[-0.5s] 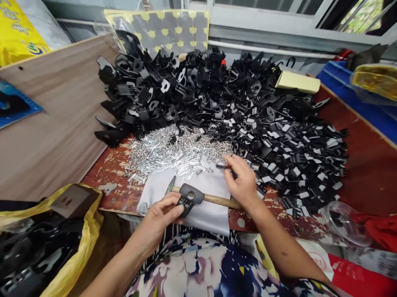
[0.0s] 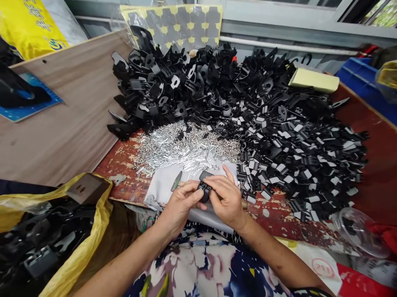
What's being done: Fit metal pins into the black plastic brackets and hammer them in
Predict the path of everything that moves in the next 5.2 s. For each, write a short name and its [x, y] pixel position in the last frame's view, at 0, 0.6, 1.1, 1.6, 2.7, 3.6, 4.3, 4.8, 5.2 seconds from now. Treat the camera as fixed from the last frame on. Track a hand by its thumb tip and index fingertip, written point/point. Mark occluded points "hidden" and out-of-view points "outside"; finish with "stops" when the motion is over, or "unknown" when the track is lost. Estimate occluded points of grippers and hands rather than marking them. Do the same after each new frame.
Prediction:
wooden-handled hammer: [185, 184] [185, 184] [185, 184] [185, 184] [185, 184] hidden [193, 188] [208, 193] [206, 208]
black plastic bracket with hole: [205, 186] [192, 190] [201, 188] [201, 188] [185, 182] [183, 179] [155, 209] [166, 209] [166, 211]
small black plastic clip: [204, 190] [189, 193] [200, 194] hidden [176, 190] [178, 190] hidden hidden hidden
silver metal pin: hidden hidden hidden hidden [227, 164] [179, 185] hidden hidden hidden
left hand: [206, 192]/[208, 193] [188, 194]/[187, 199] [206, 195]/[198, 206] [203, 197]/[200, 208] [171, 182]/[181, 186] [177, 177]/[183, 184] [149, 203]/[153, 198] [166, 203]/[171, 213] [162, 204]/[172, 208]
right hand: [212, 190]/[200, 184] [222, 164]/[220, 166] [206, 199]/[195, 193] [209, 204]/[197, 184] [227, 165]/[224, 166] [186, 184]/[184, 191] [190, 200]/[187, 193] [215, 204]/[203, 189] [214, 210]/[198, 198]

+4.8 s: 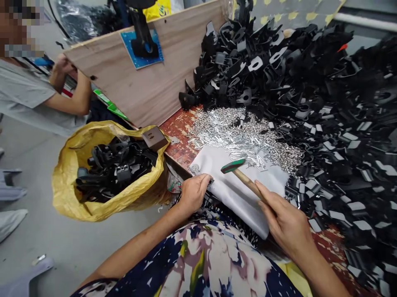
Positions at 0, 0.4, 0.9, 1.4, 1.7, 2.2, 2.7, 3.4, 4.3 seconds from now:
wooden-handled hammer: [254, 188] [246, 201] [246, 183] [252, 187] stops
black plastic bracket with hole: [208, 182] [206, 184] [209, 191] [328, 156] hidden hidden hidden hidden hidden
black plastic bracket with hole: hidden hidden hidden hidden hidden [254, 131] [231, 178] [233, 177] [247, 180]
small black plastic clip: hidden hidden hidden hidden hidden hidden [347, 147] [267, 185] [247, 184]
left hand: [210, 178]/[211, 188] [206, 176]/[211, 185] [202, 171]/[206, 173] [223, 167]/[225, 170] [224, 169]/[223, 174] [223, 178]/[220, 156] [227, 175]/[224, 178] [229, 176]/[228, 179] [250, 184]/[248, 188]
right hand: [260, 202]/[255, 182] [256, 207]/[245, 187] [244, 190]/[240, 179] [333, 167]/[311, 159] [268, 126]/[267, 120] [262, 128]/[256, 128] [350, 146]/[340, 144] [278, 185]/[270, 183] [252, 189]/[242, 178]

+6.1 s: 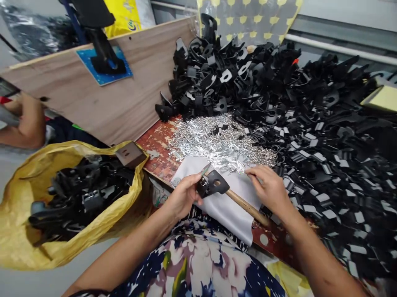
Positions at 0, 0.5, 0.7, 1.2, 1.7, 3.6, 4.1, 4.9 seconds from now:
black plastic bracket with hole: [213, 184] [211, 183] [213, 178] [189, 194] [191, 198] hidden hidden hidden
small black plastic clip: [203, 186] [207, 191] [201, 191] [187, 191] hidden hidden hidden hidden
silver metal pin: [244, 172] [210, 185] hidden hidden hidden hidden hidden hidden
left hand: [203, 176]/[207, 182] [207, 178]/[210, 183] [210, 179]/[207, 186] [193, 195]/[189, 184] [191, 193]/[198, 195] unknown
right hand: [251, 175]/[244, 175] [219, 183]/[213, 184] [209, 191]/[203, 192] [204, 196]/[199, 193] [243, 207]/[235, 192] [265, 94]/[265, 95] [254, 107]/[253, 97] [217, 143]/[211, 143]

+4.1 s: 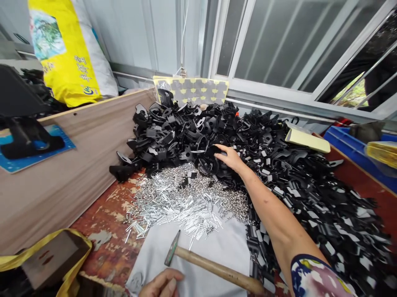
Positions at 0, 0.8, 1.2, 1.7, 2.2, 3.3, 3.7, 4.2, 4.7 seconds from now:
black plastic bracket with hole: hidden [185, 193] [178, 192] [165, 195] [155, 294] [175, 281] [176, 294] outside outside
small black plastic clip: hidden hidden hidden hidden hidden hidden [266, 280] [300, 288] outside
right hand: [216, 155]/[213, 146] [187, 201]/[180, 202] [195, 177]/[190, 178] [169, 192]/[167, 185] outside [239, 203]/[235, 184] [274, 285]/[276, 278] [294, 292]/[284, 276] outside

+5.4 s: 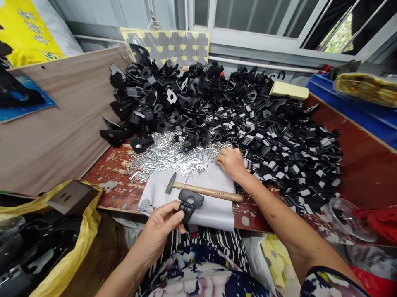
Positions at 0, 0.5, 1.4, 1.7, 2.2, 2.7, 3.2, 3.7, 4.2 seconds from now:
wooden-handled hammer: [203, 191] [203, 191] [203, 191] [203, 191] [203, 191] [203, 191] [203, 194] [201, 206] [198, 195]
black plastic bracket with hole: [189, 204] [197, 195] [183, 196] [178, 193] [178, 194] [162, 221] [164, 215] [161, 215] [158, 214]
small black plastic clip: [185, 211] [200, 202] [174, 204] [173, 202] [166, 209] [160, 217] hidden hidden hidden
silver metal pin: hidden hidden [210, 167] [183, 198] [174, 202] hidden hidden hidden hidden
left hand: [186, 212]/[185, 216] [201, 201]/[195, 212] [174, 198]/[177, 202] [169, 188]/[177, 196] [173, 194]/[179, 200] [166, 223]/[161, 214] [159, 206]/[169, 209] [154, 206]/[166, 212] [152, 208]/[163, 213]
right hand: [218, 160]/[218, 163] [206, 205]/[197, 198] [213, 168]/[210, 171] [190, 195]/[190, 198] [180, 202]/[178, 208] [178, 211]/[175, 217] [211, 201]/[204, 192] [209, 211]/[193, 198] [202, 202]/[192, 191]

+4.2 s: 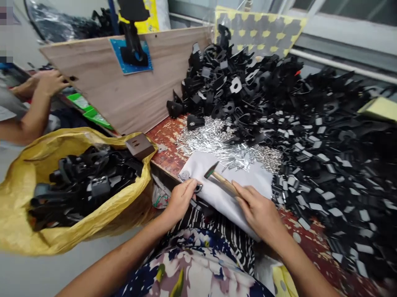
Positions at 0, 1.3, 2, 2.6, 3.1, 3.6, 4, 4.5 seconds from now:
wooden-handled hammer: [234, 190] [258, 194] stops
black plastic bracket with hole: hidden [216, 184] [220, 209] [221, 207] [222, 206] [222, 207] [226, 207] [241, 201]
black plastic bracket with hole: hidden [253, 135] [253, 135] [249, 135] [225, 149] stops
left hand: [196, 181]/[200, 190] [213, 170]/[217, 170] [217, 199]/[215, 195] unknown
right hand: [240, 197]/[233, 183] [226, 191]/[225, 190] [325, 172]/[321, 179] [259, 139]/[259, 130] [335, 171]/[325, 158] [316, 180]/[308, 175] [255, 183]/[255, 176] [266, 191]/[258, 186]

